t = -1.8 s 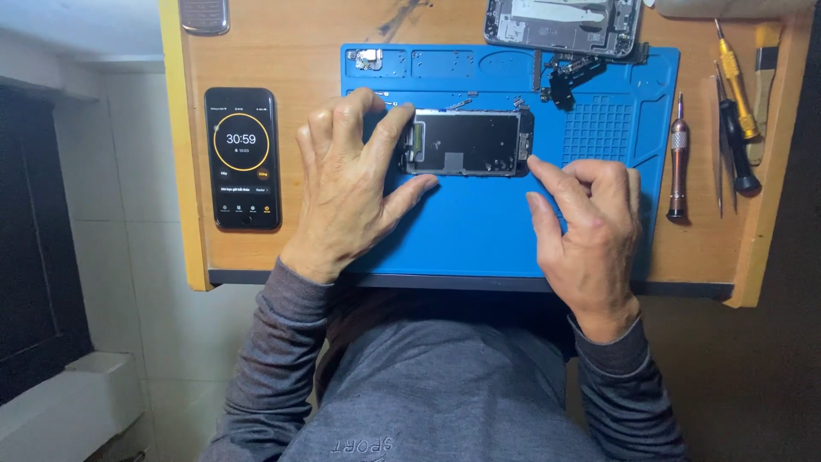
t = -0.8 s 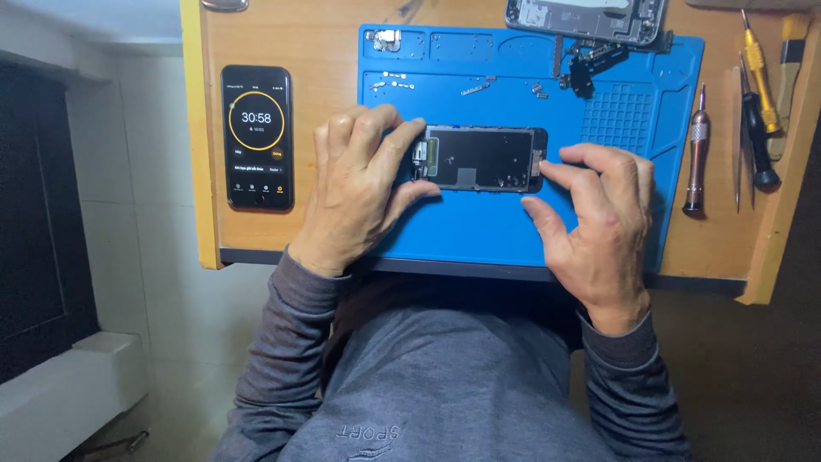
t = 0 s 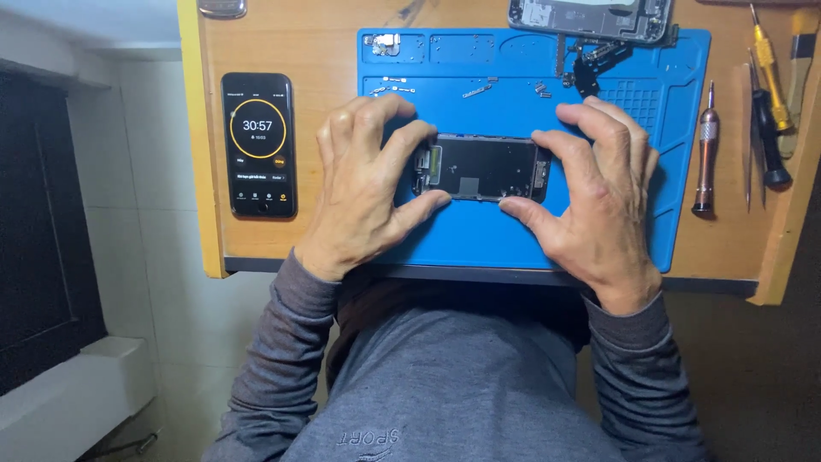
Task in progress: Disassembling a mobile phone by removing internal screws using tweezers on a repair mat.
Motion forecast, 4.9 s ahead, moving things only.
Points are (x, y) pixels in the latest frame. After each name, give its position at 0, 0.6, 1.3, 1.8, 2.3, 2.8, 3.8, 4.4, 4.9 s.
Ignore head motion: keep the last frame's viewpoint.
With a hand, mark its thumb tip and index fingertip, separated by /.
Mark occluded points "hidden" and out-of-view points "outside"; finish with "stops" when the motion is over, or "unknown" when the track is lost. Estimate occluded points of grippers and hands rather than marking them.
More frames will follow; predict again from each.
black phone display assembly: (482, 168) (484, 177) (493, 190) (503, 189) (498, 176) (497, 186) stops
left hand: (452, 195)/(428, 130) (450, 198)/(424, 133) (436, 194)/(425, 187) (439, 192)/(431, 181) (438, 184)/(429, 176) (435, 189)/(432, 175) (437, 189)/(423, 131) (413, 176)/(412, 122) (418, 177)/(414, 122)
right hand: (498, 203)/(537, 135) (499, 210)/(544, 146) (546, 190)/(574, 185) (552, 183)/(574, 180) (544, 178)/(558, 166) (544, 181)/(549, 177) (552, 181)/(584, 136) (558, 184)/(577, 136) (556, 180)/(568, 141)

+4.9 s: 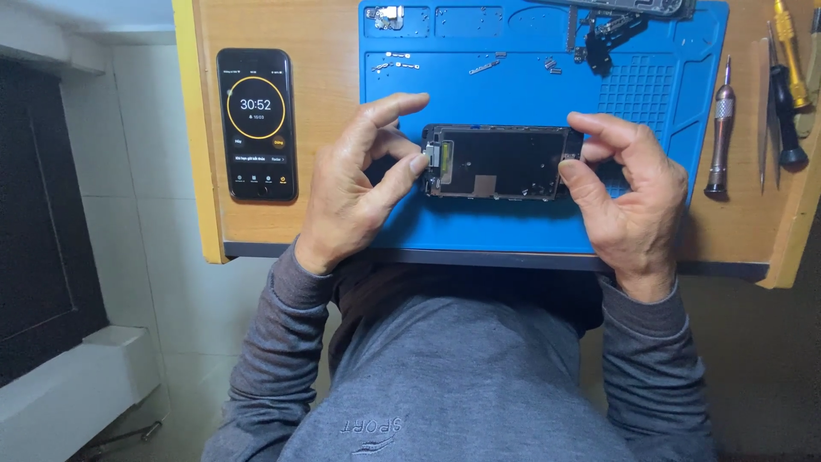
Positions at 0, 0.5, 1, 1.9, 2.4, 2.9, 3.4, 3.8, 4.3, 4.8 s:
black phone display assembly: (500, 162) (498, 147) (496, 149) (503, 152) (505, 160) (497, 151) stops
left hand: (423, 156)/(419, 98) (419, 148)/(410, 95) (419, 147)/(406, 98) (423, 148)/(418, 96) (429, 155)/(427, 106) (419, 147)/(413, 97) (443, 186)/(424, 94) (441, 187)/(427, 102) (439, 185)/(414, 88) (437, 181)/(414, 89)
right hand: (565, 160)/(578, 119) (536, 194)/(573, 109) (535, 192)/(584, 104) (550, 196)/(604, 112) (577, 173)/(608, 103) (562, 178)/(597, 102) (557, 181)/(607, 96) (556, 180)/(603, 95) (554, 179)/(603, 96) (551, 182)/(596, 99)

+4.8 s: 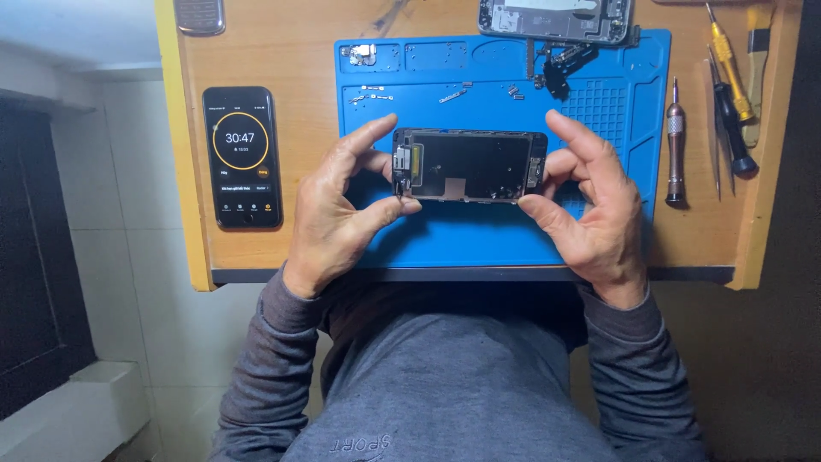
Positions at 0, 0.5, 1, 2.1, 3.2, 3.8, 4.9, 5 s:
black phone display assembly: (470, 167) (473, 171) (443, 193) outside (343, 9) stops
open silver phone housing: (555, 18) (555, 18) (555, 18) (555, 18) (555, 18) (555, 18) outside (553, 3)
left hand: (414, 201)/(387, 117) (383, 179)/(393, 136) (374, 205)/(377, 200) outside (468, 238)/(467, 234) (470, 235)/(468, 230) (466, 233)/(464, 228) (463, 235)/(463, 230)
right hand: (521, 197)/(555, 120) (526, 194)/(561, 119) (513, 208)/(531, 134) (510, 216)/(507, 163) (625, 91)/(613, 106) (624, 45)/(629, 31) (630, 35)/(625, 40) (625, 44)/(624, 50)

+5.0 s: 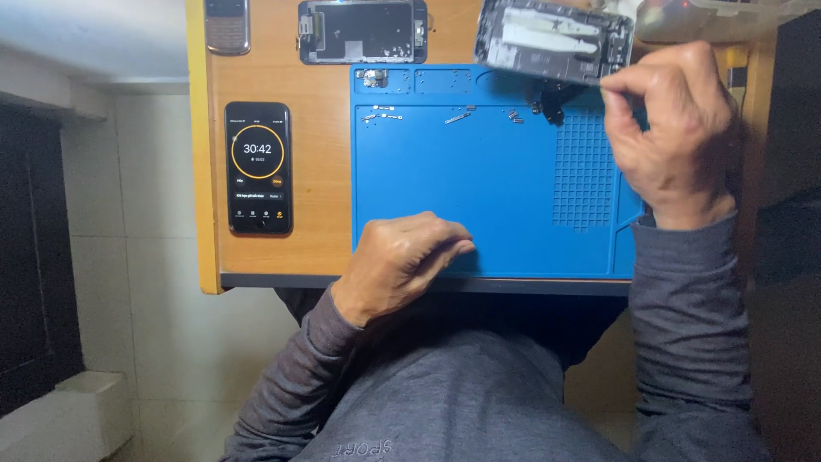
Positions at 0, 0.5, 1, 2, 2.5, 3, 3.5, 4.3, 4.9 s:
open silver phone housing: (554, 41) (462, 186) stops
metal tweezers: (699, 161) (699, 161) (699, 161) (699, 161) (699, 161) (699, 161) (699, 161) (708, 164) (507, 284)
left hand: (468, 247)/(468, 242) (401, 219)/(382, 186) (429, 234)/(394, 159) (423, 223)/(398, 163) (420, 217)/(399, 159) (422, 217)/(405, 160) (422, 217)/(404, 161) (423, 217)/(404, 159) (508, 297)/(529, 282)
right hand: (618, 79)/(617, 83) (515, 212)/(520, 209) (531, 203)/(540, 190) (531, 192)/(535, 190) (527, 195)/(532, 195) (639, 194)/(630, 187) (693, 204)/(708, 204) (708, 211)/(711, 221) (503, 302)/(500, 304)

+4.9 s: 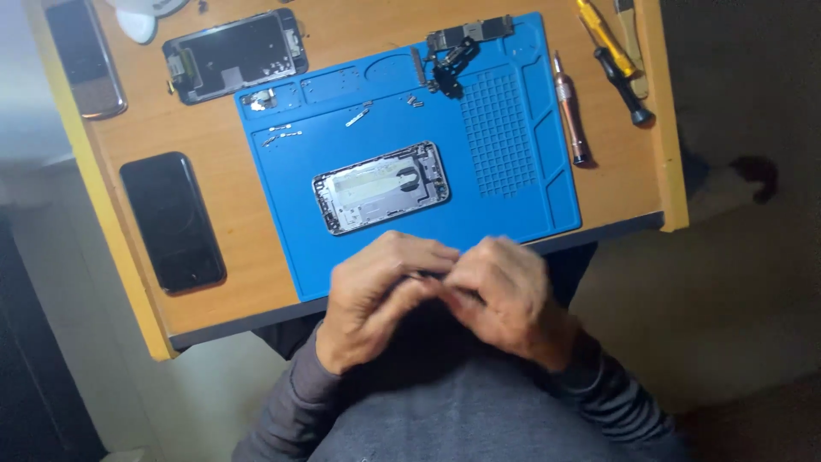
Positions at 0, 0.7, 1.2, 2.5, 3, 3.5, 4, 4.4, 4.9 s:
metal tweezers: (430, 276) (418, 269) (499, 218) (541, 139) (515, 68) (493, 74) (489, 78) (483, 80) (479, 80)
copper and silver precision screwdriver: (570, 112) (597, 100) (503, 121) stops
left hand: (435, 288)/(457, 266) (423, 282)/(436, 255) (447, 257)/(421, 200) (417, 218)/(381, 159) (412, 217)/(382, 159) stops
right hand: (441, 291)/(442, 293) (585, 135)/(587, 95) (515, 211)/(503, 216) (509, 134)/(509, 125) (464, 73)/(470, 63) (449, 87)/(455, 77) (444, 90)/(450, 81) stops

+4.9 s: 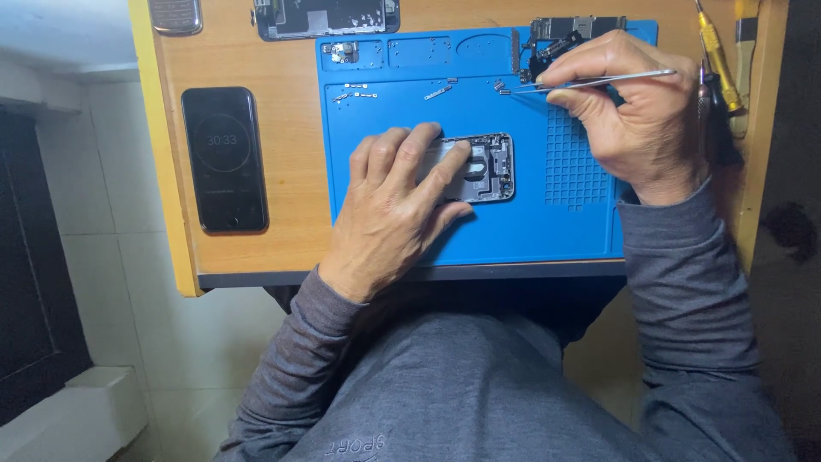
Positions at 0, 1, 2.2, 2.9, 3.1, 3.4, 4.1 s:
metal tweezers: (594, 82) (520, 119) (538, 126) (550, 119) (548, 119) (546, 120) (553, 100)
tiny metal bracket: (502, 90) (430, 87) (433, 100) (437, 107) (429, 106) (433, 109) (442, 116)
left hand: (474, 205)/(461, 145) (413, 89)/(414, 93) (421, 96)/(424, 102) (423, 101)/(423, 115) (417, 99)/(415, 114) (411, 91)/(404, 119) (430, 106)/(426, 123)
right hand: (541, 81)/(549, 76) (486, 111)/(470, 107) (485, 122)/(481, 118) (488, 121)/(493, 109) (488, 124)/(492, 112) (486, 130)/(491, 113) (491, 114)/(496, 95)

